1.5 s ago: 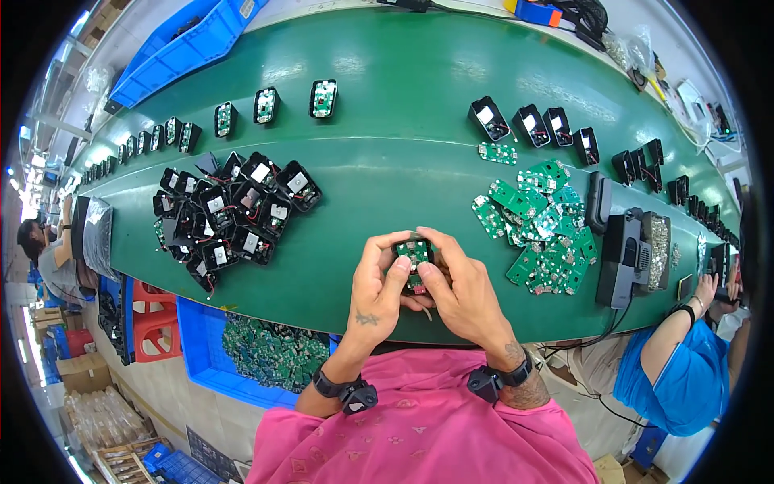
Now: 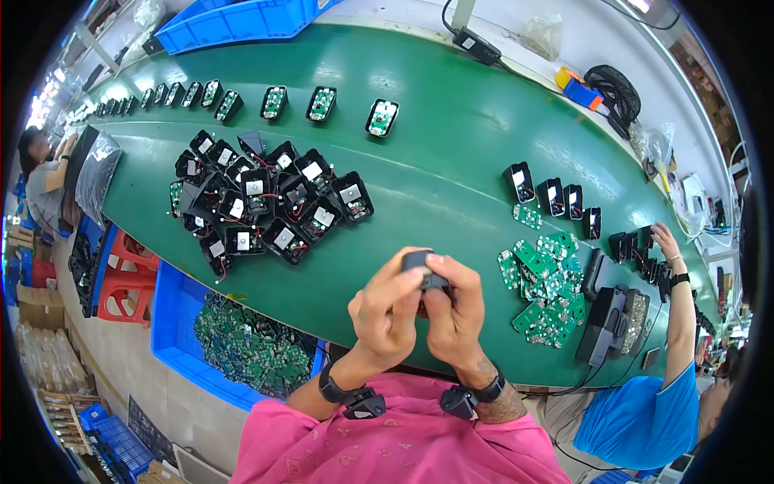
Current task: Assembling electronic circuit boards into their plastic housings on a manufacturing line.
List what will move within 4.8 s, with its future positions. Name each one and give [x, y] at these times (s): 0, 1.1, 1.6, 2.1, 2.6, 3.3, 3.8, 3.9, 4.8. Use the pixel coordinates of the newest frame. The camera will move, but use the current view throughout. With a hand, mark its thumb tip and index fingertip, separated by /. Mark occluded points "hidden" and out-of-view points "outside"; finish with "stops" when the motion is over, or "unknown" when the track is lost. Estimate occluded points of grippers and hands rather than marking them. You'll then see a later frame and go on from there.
black housing with fitted circuit board: [423, 269] [419, 126] stops
black plastic housing: [520, 181] [512, 176] [402, 264] [398, 258] [406, 272] [435, 272] [444, 277] [449, 284] [444, 274]
green circuit board: [527, 215] [527, 215] [515, 213] [503, 239] [442, 294] [449, 288] [446, 289] [448, 294] [458, 288]
left hand: [417, 287]/[419, 273] [430, 280]/[422, 253] [416, 285]/[417, 252] [421, 281]/[421, 275] [426, 290]/[430, 281] [444, 310]/[427, 247] [447, 301]/[444, 262] [450, 303]/[449, 266] [442, 296]/[443, 260]
right hand: [422, 290]/[430, 260] [502, 186]/[520, 172] [513, 224]/[510, 198] [500, 249]/[502, 233] [446, 309]/[441, 279] [451, 292]/[457, 276] [449, 293]/[450, 281] [451, 293]/[453, 283] [456, 303]/[462, 304]

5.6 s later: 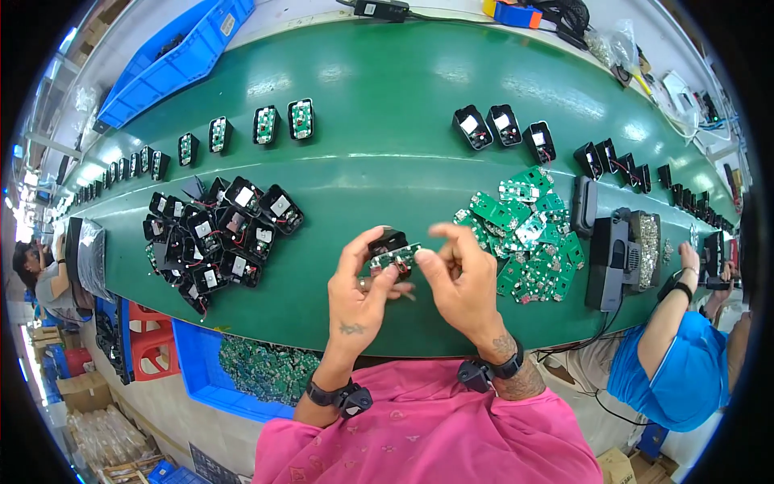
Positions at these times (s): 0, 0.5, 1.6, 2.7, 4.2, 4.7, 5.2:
black plastic housing: [388, 249] [403, 252] [407, 267] [302, 110] [276, 266] [298, 131] [303, 122]
black plastic housing: [473, 127] [473, 127] [473, 127] [473, 127] [473, 127] [473, 127] [407, 141]
green circuit board: [395, 257] [408, 266] [407, 264] [302, 108] [274, 262] [297, 130] [303, 121]
left hand: [393, 269]/[378, 229] [405, 282]/[397, 235] [399, 260]/[401, 240] [366, 266]/[337, 233] [330, 246]/[325, 226] [359, 261]/[356, 247] [375, 267]/[345, 234]
right hand: [425, 252]/[433, 248] [413, 269]/[419, 284] [414, 261]/[415, 230] [343, 104]/[342, 84] [351, 243]/[347, 218] [339, 110]/[354, 97] [408, 137]/[429, 106]

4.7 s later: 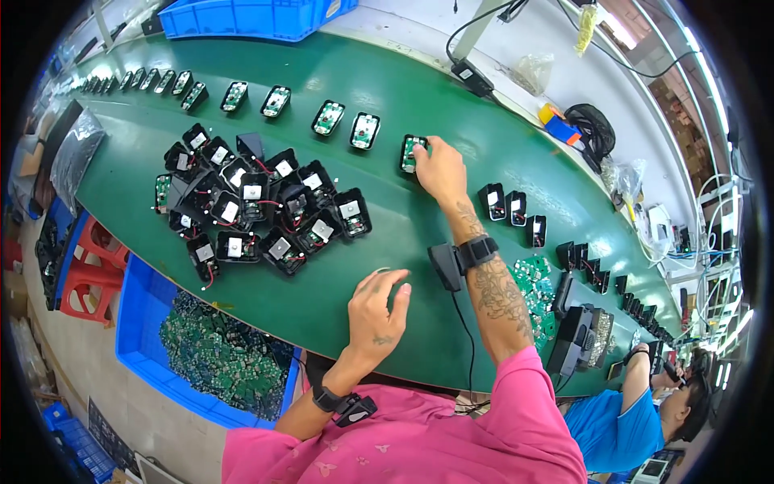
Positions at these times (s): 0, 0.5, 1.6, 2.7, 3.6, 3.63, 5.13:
black plastic housing: [414, 155] [442, 153] stops
black plastic housing: [492, 201] [481, 208] [433, 295] [434, 298] [437, 288] stops
green circuit board: [414, 154] [442, 152] stops
green circuit board: hidden hidden [498, 294] [471, 302] [466, 301] [466, 301] [454, 301]
left hand: [404, 287]/[403, 273] [420, 296]/[408, 259] [453, 310]/[461, 302] [440, 317]/[441, 270] [432, 314]/[442, 276] [432, 314]/[442, 276] [432, 318]/[433, 276]
right hand: [418, 148]/[430, 142] [470, 200]/[490, 182] [490, 304]/[493, 297] [455, 310]/[471, 289] [453, 315]/[457, 313] [452, 316]/[457, 314] [449, 304]/[452, 303]

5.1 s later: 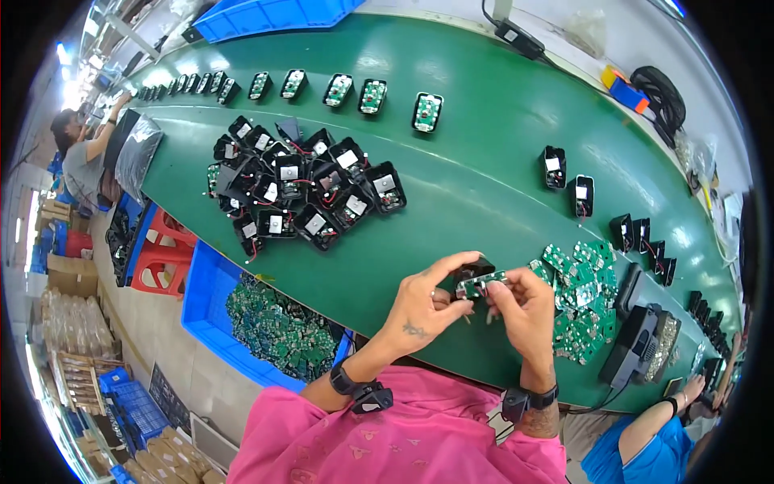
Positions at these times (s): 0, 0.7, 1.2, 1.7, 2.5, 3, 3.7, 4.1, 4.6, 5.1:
black plastic housing: [474, 273] [493, 271] [515, 277] [531, 290] [501, 222] [493, 139] stops
black plastic housing: [553, 167] [553, 167] [553, 167] [553, 167] [553, 167] [520, 209] [468, 268] [464, 266] [489, 300] [484, 290]
green circuit board: [481, 286] [485, 297] [517, 280] [531, 289] [503, 220] [493, 138] stops
green circuit board: [541, 273] [541, 273] [541, 273] [541, 273] [541, 273] [538, 274] [534, 275] [449, 374] [502, 285] [476, 292]
left hand: [467, 302]/[471, 256] [451, 285]/[462, 247] [462, 284]/[467, 248] [471, 273]/[469, 253] [447, 239]/[434, 208] [442, 262]/[444, 274] [457, 284]/[469, 264] [458, 273]/[471, 262] [476, 302]/[470, 308] [477, 301]/[472, 270]
right hand: [489, 288]/[494, 287] [469, 300]/[471, 306] [479, 285]/[484, 297] [482, 279]/[489, 246] [478, 209]/[477, 185] [514, 141]/[537, 134] [521, 304]/[546, 279] [461, 386]/[466, 364] [499, 303]/[492, 297] [488, 312]/[492, 285]

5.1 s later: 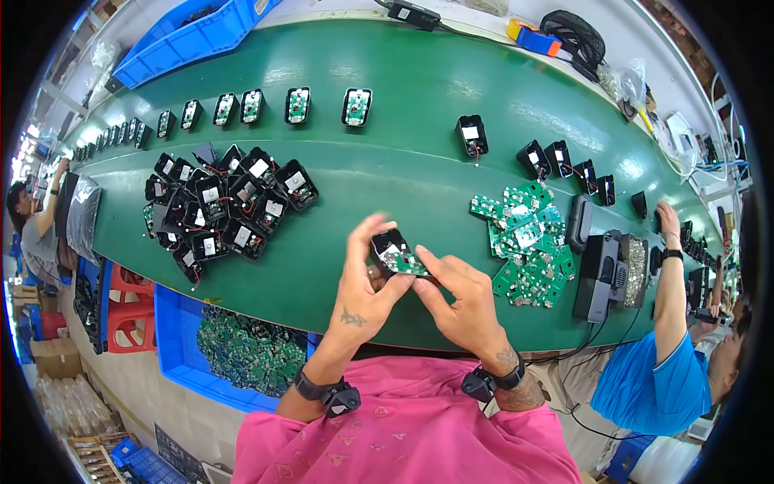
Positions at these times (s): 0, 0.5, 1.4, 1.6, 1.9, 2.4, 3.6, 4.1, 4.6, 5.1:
black plastic housing: [391, 252] [408, 260] [409, 251] [412, 258] [418, 264] [411, 259] [415, 272] [402, 264] [412, 265] [408, 251]
green circuit board: [405, 263] [412, 266] [418, 265] [421, 272] [423, 279] [418, 275] [420, 284] [416, 278] [417, 288] [409, 272]
left hand: [408, 271]/[397, 242] [416, 282]/[408, 232] [412, 279]/[394, 227] [410, 286]/[393, 227] [409, 292]/[402, 231] [405, 287]/[398, 231] [408, 291]/[402, 245] [419, 290]/[414, 239] [412, 289]/[421, 246] [392, 275]/[397, 227]
right hand: [424, 279]/[419, 251] [429, 272]/[429, 246] [433, 279]/[437, 275] [431, 284]/[436, 284] [433, 293]/[438, 293] [429, 290]/[433, 290] [426, 292]/[432, 296] [436, 272]/[438, 270] [423, 279]/[430, 292] [416, 281]/[423, 290]

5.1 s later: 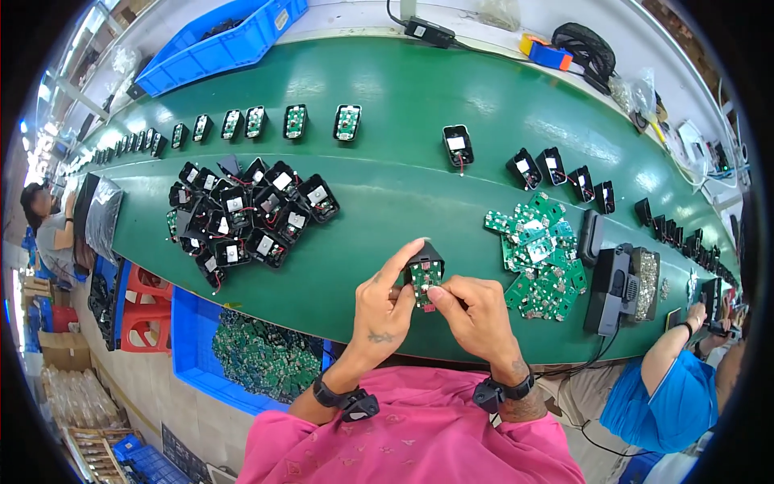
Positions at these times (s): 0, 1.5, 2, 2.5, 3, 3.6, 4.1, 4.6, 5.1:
black plastic housing: [424, 264] [398, 127] stops
black plastic housing: [457, 145] [457, 145] [477, 165] [444, 248] [430, 277] [447, 292] [450, 288] [463, 272] [475, 281]
green circuit board: [424, 283] [398, 126] stops
green circuit board: [518, 292] [518, 292] [518, 292] [518, 292] [518, 292] [495, 323] [450, 307] [452, 296] [453, 301]
left hand: [409, 287]/[415, 241] [387, 122]/[374, 87] [462, 191]/[457, 140] [416, 279]/[420, 243] [411, 293]/[419, 287] [446, 311]/[452, 306] [439, 315]/[449, 304] [446, 311]/[443, 264] [454, 319]/[454, 274]
right hand: [432, 292]/[438, 302] [498, 262]/[501, 255] [474, 186]/[484, 196] [424, 269]/[435, 285] [498, 299]/[523, 287] [508, 322]/[503, 319] unknown

